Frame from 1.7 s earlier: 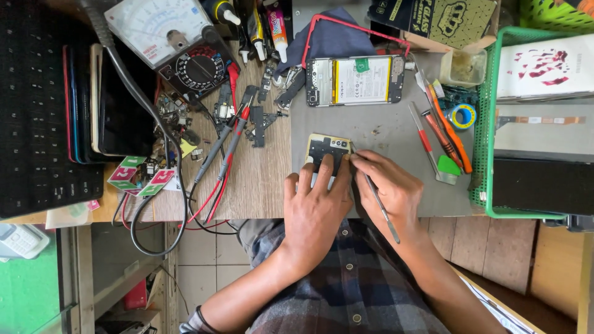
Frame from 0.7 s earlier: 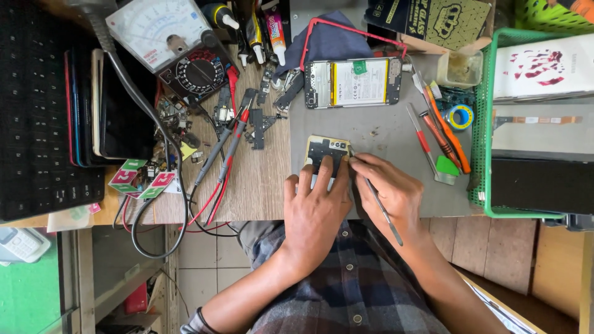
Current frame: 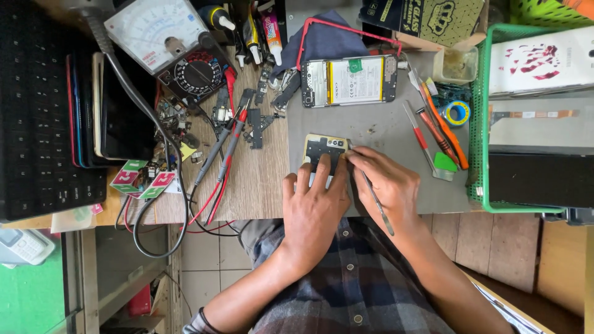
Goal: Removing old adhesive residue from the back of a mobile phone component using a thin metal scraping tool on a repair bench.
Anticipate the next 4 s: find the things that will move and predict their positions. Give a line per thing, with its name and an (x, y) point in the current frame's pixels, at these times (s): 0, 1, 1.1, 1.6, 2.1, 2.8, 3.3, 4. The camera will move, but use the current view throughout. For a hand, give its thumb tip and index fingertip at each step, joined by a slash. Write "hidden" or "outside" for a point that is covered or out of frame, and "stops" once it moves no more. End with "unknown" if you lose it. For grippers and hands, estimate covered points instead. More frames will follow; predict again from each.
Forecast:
thin metal scraping tool: (372, 190) (371, 192) (372, 189) (410, 183) (420, 183) (409, 185) (431, 185) (422, 174)
left hand: (335, 182)/(342, 160) (336, 181)/(341, 161) (336, 182)/(341, 159) (343, 184)/(346, 151) (348, 179)/(358, 144) (333, 193)/(358, 176) (337, 177)/(324, 144) (349, 184)/(332, 130)
right hand: (356, 155)/(344, 159) (353, 157)/(344, 159) (357, 154)/(347, 157) (379, 154)/(378, 149) (385, 159)/(388, 151) (380, 162)/(382, 158) (404, 158)/(392, 151) (373, 163)/(377, 158)

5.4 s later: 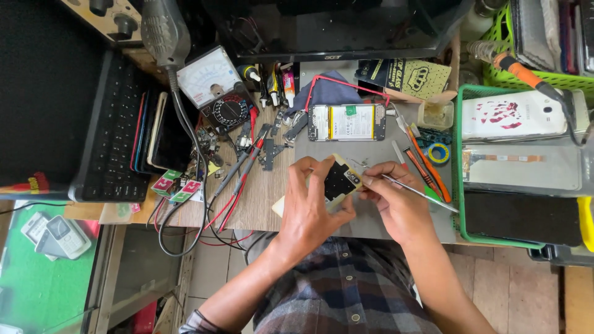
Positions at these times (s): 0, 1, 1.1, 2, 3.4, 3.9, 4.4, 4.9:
thin metal scraping tool: (402, 185) (403, 189) (403, 190) (419, 204) (378, 222) stops
left hand: (341, 197)/(330, 156) (346, 191)/(326, 155) (346, 192)/(324, 153) (348, 217)/(345, 192) (350, 212)/(345, 189) stops
right hand: (365, 180)/(369, 174) (365, 178)/(367, 170) (363, 180)/(367, 169) (395, 178)/(395, 164) (357, 192)/(355, 194) (361, 200)/(359, 200) (354, 196)/(354, 197) (356, 200)/(355, 202)

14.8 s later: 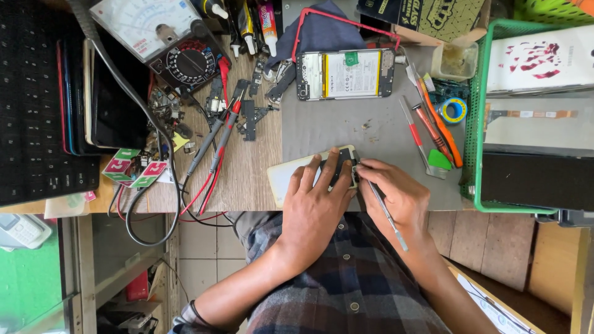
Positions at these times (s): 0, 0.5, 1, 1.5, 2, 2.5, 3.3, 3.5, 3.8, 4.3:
thin metal scraping tool: (381, 201) (381, 205) (383, 200) (377, 205) (381, 203) (380, 201) (382, 198) (384, 192) (406, 191) (419, 188)
left hand: (349, 189)/(349, 165) (349, 188)/(349, 165) (349, 188)/(350, 165) (349, 189)/(349, 165) (350, 188)/(349, 165) (350, 187)/(349, 165) (350, 186)/(350, 165) (349, 187)/(350, 165) (354, 187)/(353, 158) (353, 188)/(341, 137)
right hand: (361, 168)/(354, 172) (360, 172)/(355, 177) (362, 169)/(355, 174) (357, 172)/(353, 174) (364, 170)/(356, 175) (362, 168)/(355, 173) (362, 166)/(354, 172) (366, 161)/(356, 166) (382, 157)/(379, 157) (395, 157)/(394, 154)

